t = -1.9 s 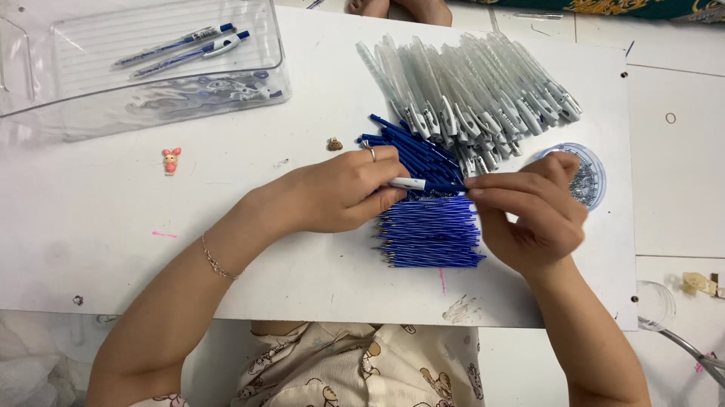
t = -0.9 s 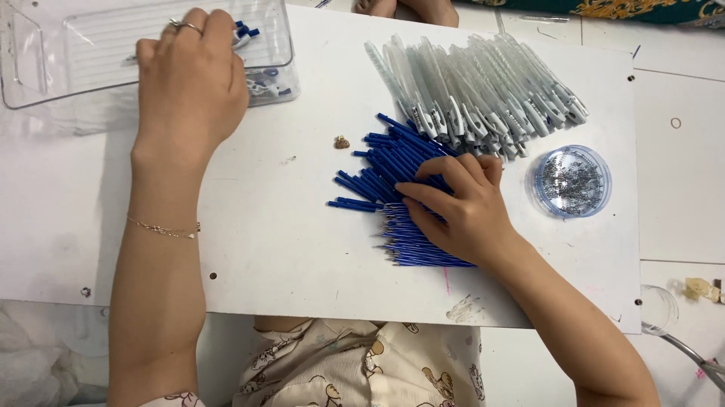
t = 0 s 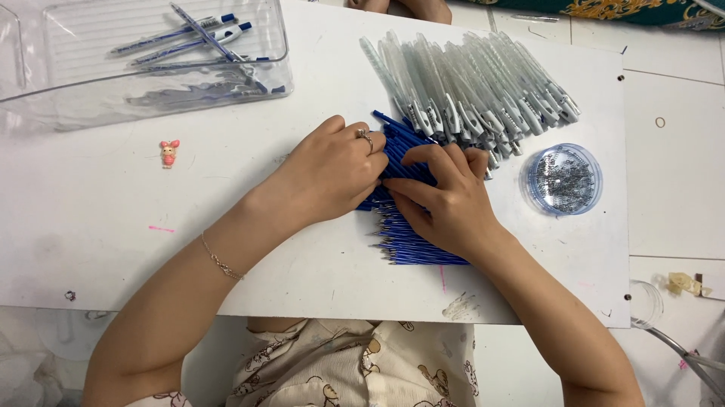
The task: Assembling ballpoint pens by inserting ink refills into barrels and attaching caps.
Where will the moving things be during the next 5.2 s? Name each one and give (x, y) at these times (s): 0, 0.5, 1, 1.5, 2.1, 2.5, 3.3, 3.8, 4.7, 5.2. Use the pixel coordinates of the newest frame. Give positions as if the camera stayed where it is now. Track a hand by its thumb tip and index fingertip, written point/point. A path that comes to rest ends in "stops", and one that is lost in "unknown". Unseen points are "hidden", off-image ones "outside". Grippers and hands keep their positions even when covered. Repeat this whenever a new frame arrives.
clear pen barrel with white clip: (386, 81) (386, 81) (386, 81) (386, 81) (386, 81) (386, 81) (378, 94) (379, 110) (413, 154) (416, 157)
thin blue ink refill: hidden hidden hidden (424, 204) (424, 203) (453, 165) (449, 165) (463, 157) (464, 170) (430, 161)
left hand: (370, 169)/(367, 164) (372, 179)/(370, 175) (365, 181)/(368, 174) (375, 184)/(376, 175) (396, 189)/(389, 180) (358, 99)/(393, 89) (336, 75)/(369, 69) (344, 92)/(363, 91) (370, 142)/(393, 139) (376, 151)/(400, 142)
right hand: (396, 183)/(391, 187) (408, 202)/(410, 200) (416, 199)/(419, 200) (413, 195)/(417, 199) (413, 199)/(412, 197) (453, 163)/(453, 166) (448, 164)/(448, 163) (462, 156)/(458, 155) (477, 170)/(464, 162) (488, 168)/(461, 156)

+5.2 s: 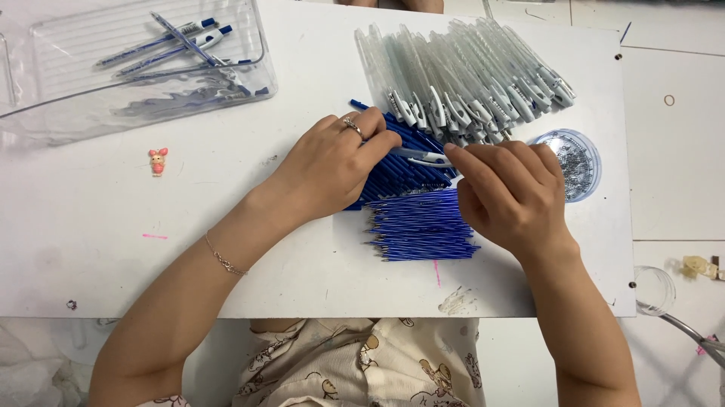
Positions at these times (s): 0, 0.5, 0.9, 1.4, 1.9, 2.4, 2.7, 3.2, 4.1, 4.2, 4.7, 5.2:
clear pen barrel with white clip: (403, 153) (366, 113) (366, 86) (385, 114) (394, 126) (390, 123) (393, 138) (407, 157) (412, 180) (411, 186) (412, 183) (191, 0)
dark blue pen plunger cap: hidden hidden hidden hidden (435, 173) (432, 170) (412, 181) (453, 184) (512, 162) (505, 169) (466, 182) outside
left hand: (366, 148)/(390, 138) (362, 120)/(383, 114) (348, 115)/(368, 117) (355, 134)/(379, 134) (366, 132)/(387, 135) (414, 168)/(391, 166) (414, 187)/(388, 179) (409, 180)/(399, 189) (415, 195)/(383, 204) (417, 199)/(388, 207) (409, 184)/(408, 174) (168, 21)/(175, 4)
right hand: (481, 159)/(452, 149) (495, 173)/(484, 188) (422, 167)/(430, 165) (429, 165)/(433, 168) (430, 165)/(435, 168) (443, 189)/(448, 197) (439, 199)/(433, 176) (464, 185)/(453, 175) (548, 158)/(544, 158) (533, 168)/(528, 166) (467, 170)/(463, 188) (439, 194)/(424, 185)

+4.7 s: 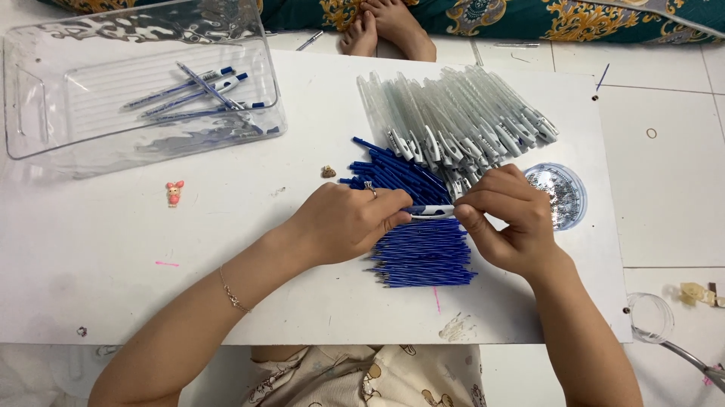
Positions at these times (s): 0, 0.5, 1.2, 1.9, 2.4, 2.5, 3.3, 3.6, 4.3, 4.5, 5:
clear pen barrel with white clip: (408, 211) (215, 56) (224, 102) stops
thin blue ink refill: hidden hidden hidden hidden hidden hidden (404, 221) (352, 210) (393, 217) (400, 224) (406, 218)
dark blue pen plunger cap: (457, 210) (255, 33) (253, 80) stops
left hand: (405, 212)/(405, 203) (193, 72)/(200, 58) (343, 244)/(343, 226) (389, 230)/(381, 225) (385, 227)/(383, 223) (385, 227)/(385, 221) (344, 190)/(343, 195) (350, 161)/(340, 174) (391, 219)/(404, 211) (394, 228)/(406, 220) (404, 223)/(413, 204)
right hand: (457, 199)/(455, 216) (434, 221)/(420, 213) (416, 226)/(418, 225) (418, 229)/(419, 224) (423, 236)/(422, 232) (425, 234)/(424, 232) (427, 240)/(433, 240) (427, 240)/(429, 237) (433, 218)/(430, 219) (433, 218)/(431, 221) (415, 227)/(411, 231)

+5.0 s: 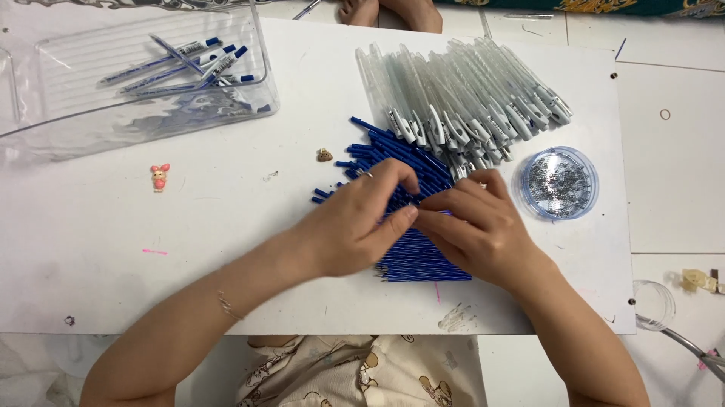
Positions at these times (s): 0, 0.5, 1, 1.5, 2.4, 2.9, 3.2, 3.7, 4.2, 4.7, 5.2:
clear pen barrel with white clip: hidden hidden (410, 106) (415, 214) (408, 212) (410, 216) (398, 198) (347, 168) (358, 156) (386, 183) (309, 133)
thin blue ink refill: (408, 206) (418, 183) (487, 158) (547, 163) (540, 176) (528, 176) hidden hidden hidden hidden hidden
dark blue pen plunger cap: (341, 243) (341, 243) (341, 243) hidden hidden hidden hidden hidden (440, 161) (446, 185) hidden
left hand: (406, 211)/(416, 191) (368, 109)/(392, 108) (410, 114)/(409, 107) (411, 211)/(422, 195) (419, 211)/(425, 198) (420, 216)/(426, 206) (397, 201)/(410, 190) (358, 171)/(380, 167) (366, 165)/(377, 155) (389, 187)/(401, 174) (370, 126)/(361, 118)
right hand: (418, 215)/(413, 219) (464, 175)/(454, 177) (469, 185)/(479, 177) (497, 186)/(505, 173) (484, 196)/(486, 189) (477, 195)/(478, 188) (440, 215)/(447, 163) (352, 238)/(359, 237) (481, 161)/(480, 169) (466, 175)/(464, 184) (432, 198)/(445, 159)

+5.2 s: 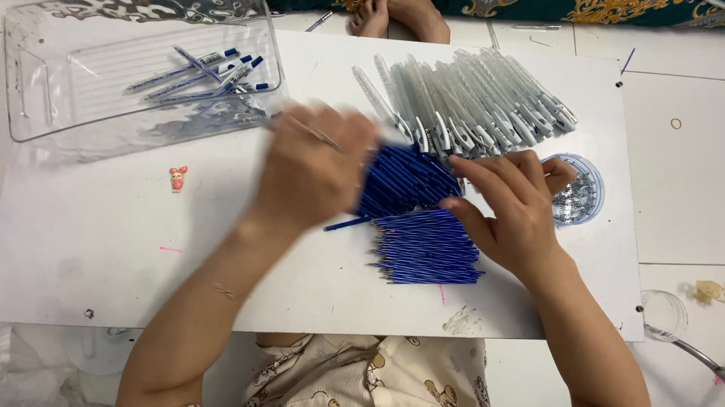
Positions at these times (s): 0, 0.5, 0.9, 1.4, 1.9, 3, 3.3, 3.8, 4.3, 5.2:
clear pen barrel with white clip: (317, 133) (125, 105) stops
left hand: (375, 128)/(367, 121) (265, 85)/(266, 67) (338, 217)/(334, 222) (357, 209)/(362, 199) (385, 221)/(379, 223) (407, 210)/(417, 203) (422, 217)/(430, 205) (419, 205)/(425, 204) (420, 207)/(426, 207) (414, 209)/(424, 200)
right hand: (436, 199)/(449, 160) (428, 210)/(422, 205) (440, 208)/(436, 208) (443, 209)/(440, 207) (450, 204)/(451, 207) (427, 247)/(418, 241) (426, 245)/(423, 240) (480, 174)/(464, 182) (471, 188)/(453, 192) (460, 197)/(448, 201)

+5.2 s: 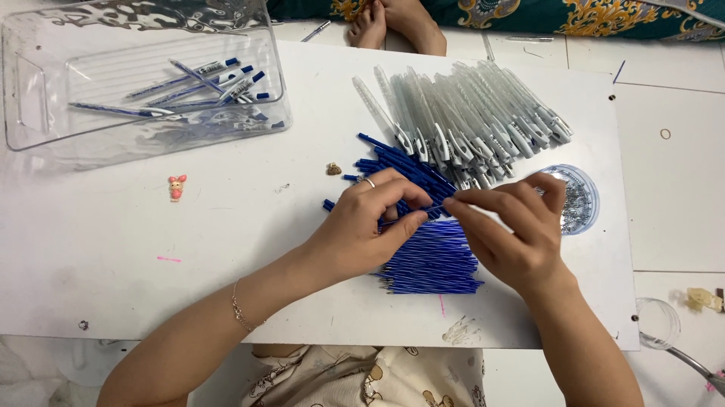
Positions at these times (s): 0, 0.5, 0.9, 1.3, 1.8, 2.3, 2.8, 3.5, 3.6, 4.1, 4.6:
clear pen barrel with white clip: (382, 115) (382, 115) (388, 117) (444, 160) (449, 182) (459, 206) (462, 196) (455, 196) (453, 198) (419, 165) (159, 98)
thin blue ink refill: (417, 210) (411, 218) (479, 209) (596, 176) (596, 174) (543, 172) hidden hidden hidden hidden hidden
dark blue pen plunger cap: hidden (382, 91) (371, 81) (396, 137) (428, 154) (461, 173) (495, 191) (531, 180) (522, 183) (479, 163) hidden
left hand: (417, 215)/(427, 205) (365, 109)/(392, 101) (361, 94)/(369, 95) (393, 161)/(400, 160) (403, 181)/(411, 180) (418, 217)/(433, 217) (414, 215)/(431, 210) (404, 202)/(418, 204) (400, 202)/(418, 203) (371, 155)/(379, 157) (161, 96)/(182, 76)
right hand: (463, 203)/(451, 207) (459, 192)/(443, 198) (463, 193)/(461, 193) (537, 182)/(544, 175) (535, 178)/(544, 173) (553, 197)/(494, 162) (526, 178)/(534, 166) (569, 171)/(588, 167) (548, 175)/(566, 171) (478, 188)/(493, 143) (441, 216)/(434, 209)

